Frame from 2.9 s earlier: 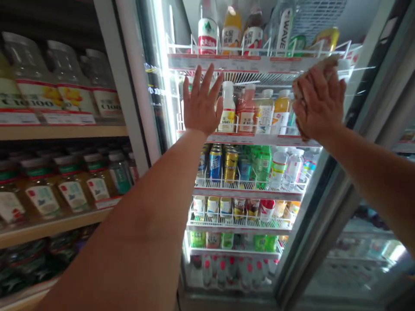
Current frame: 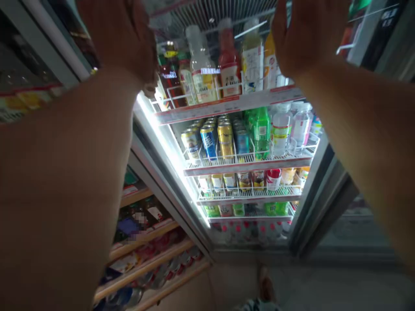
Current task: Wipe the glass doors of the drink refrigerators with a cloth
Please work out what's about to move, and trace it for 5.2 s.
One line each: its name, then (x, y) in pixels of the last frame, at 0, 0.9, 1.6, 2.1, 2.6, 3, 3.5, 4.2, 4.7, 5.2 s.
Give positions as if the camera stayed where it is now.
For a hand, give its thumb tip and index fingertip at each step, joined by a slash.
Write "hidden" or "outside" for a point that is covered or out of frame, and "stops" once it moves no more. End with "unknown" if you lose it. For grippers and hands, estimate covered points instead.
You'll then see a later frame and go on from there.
beige wiping cloth: (139, 56) (107, 16) outside outside outside outside outside outside outside outside
left hand: (125, 1)/outside outside outside outside outside outside outside outside outside outside
right hand: (281, 7)/outside (285, 18)/outside (283, 18)/outside (287, 10)/outside (290, 17)/outside (283, 23)/outside (292, 20)/outside (280, 25)/outside (279, 24)/outside (290, 19)/outside

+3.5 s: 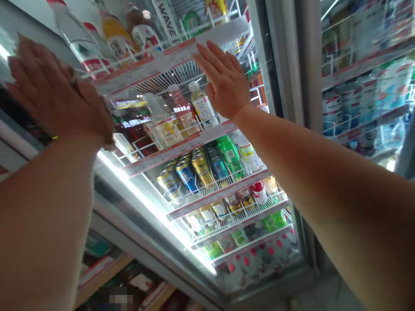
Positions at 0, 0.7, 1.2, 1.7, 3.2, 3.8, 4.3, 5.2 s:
beige wiping cloth: (62, 91) (70, 81) (124, 58) (129, 68) (160, 61) (135, 88) (138, 94) (71, 125)
left hand: (92, 86)/(39, 54) (81, 67)/(29, 38) (156, 47)/(118, 17) (157, 68)/(127, 22) (185, 68)/(165, 22) (161, 88)/(132, 51) (155, 98)/(132, 62) (114, 131)/(84, 93)
right hand: (214, 86)/(192, 57) (207, 90)/(187, 60) (206, 90)/(185, 61) (212, 86)/(191, 58) (212, 84)/(192, 62) (212, 85)/(194, 60) (214, 87)/(195, 61) (204, 96)/(185, 64)

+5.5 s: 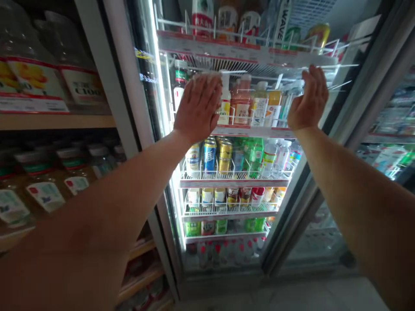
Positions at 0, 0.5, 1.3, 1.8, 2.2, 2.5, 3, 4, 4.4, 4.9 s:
beige wiping cloth: (201, 100) (188, 76) (236, 90) (198, 39) (251, 74) (173, 45) (188, 56) (226, 67) (221, 73) (227, 99)
left hand: (219, 113)/(221, 81) (207, 91)/(205, 49) (252, 103)/(263, 69) (223, 44)/outside (264, 91)/(283, 58) (200, 53)/(187, 4) (213, 69)/(213, 23) (248, 85)/(255, 42) (239, 89)/(236, 45) (237, 118)/(248, 89)
right hand: (294, 102)/(299, 70) (300, 101)/(302, 73) (301, 97)/(300, 70) (299, 100)/(300, 72) (299, 100)/(300, 71) (299, 101)/(300, 71) (299, 100)/(300, 70) (303, 98)/(310, 66) (304, 98)/(312, 69) (308, 95)/(315, 68)

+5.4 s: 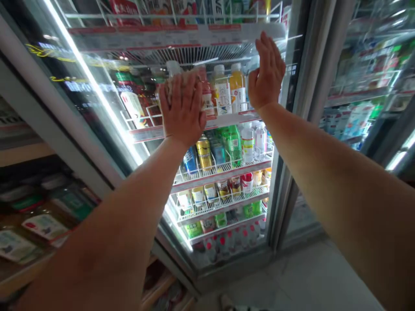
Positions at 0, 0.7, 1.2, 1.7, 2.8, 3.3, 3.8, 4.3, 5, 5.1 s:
beige wiping cloth: (184, 102) (185, 113) (173, 102) (187, 106) (204, 107) (203, 108) (203, 109) (203, 109) (198, 107) (199, 107)
left hand: (207, 115)/(204, 84) (205, 125)/(206, 97) (195, 111)/(188, 76) (206, 114)/(205, 82) (220, 112)/(220, 82) (220, 112)/(218, 84) (219, 114)/(217, 87) (220, 115)/(219, 88) unknown
right hand: (258, 76)/(255, 43) (257, 76)/(253, 44) (257, 77)/(255, 46) (257, 76)/(253, 44) (257, 75)/(254, 44) (256, 75)/(253, 45) (256, 74)/(253, 45) (255, 75)/(252, 44) (197, 107)/(190, 78) (198, 107)/(191, 79)

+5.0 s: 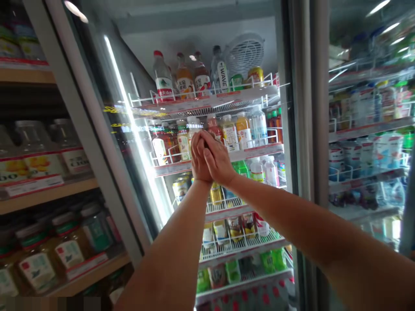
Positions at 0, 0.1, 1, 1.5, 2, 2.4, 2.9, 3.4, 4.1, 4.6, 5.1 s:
beige wiping cloth: (206, 150) (206, 150) (249, 124) (244, 124) (220, 136) (203, 153) (189, 147) (196, 140) (215, 146) (233, 139) (229, 149)
right hand: (204, 151)/(200, 131) (205, 151)/(201, 131) (230, 127)/(231, 107) (227, 127)/(225, 107) (212, 143)/(200, 129) (198, 161)/(183, 151) (183, 154)/(168, 143) (188, 146)/(177, 132) (209, 153)/(197, 141) (224, 146)/(214, 131) (222, 153)/(211, 140)

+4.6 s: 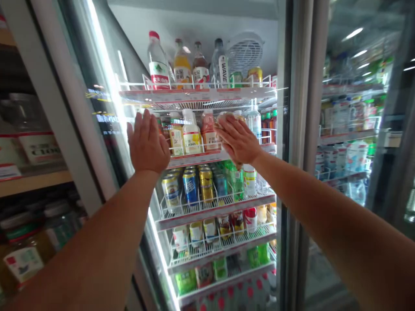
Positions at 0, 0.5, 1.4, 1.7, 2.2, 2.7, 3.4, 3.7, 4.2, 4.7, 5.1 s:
beige wiping cloth: (233, 136) (228, 146) (238, 149) (234, 147) (240, 153) (219, 174) (256, 157) (236, 170) (252, 147) (264, 141) (258, 147)
left hand: (165, 137)/(155, 114) (168, 137)/(156, 115) (168, 139)/(155, 115) (169, 138)/(154, 116) (163, 189)/(152, 170) stops
right hand: (224, 142)/(214, 127) (221, 150)/(210, 136) (229, 153)/(223, 137) (226, 150)/(219, 134) (225, 162)/(223, 143) (215, 179)/(208, 162) (244, 161)/(240, 143) (229, 170)/(219, 156) (245, 149)/(240, 130) (255, 141)/(256, 124) (246, 149)/(245, 130)

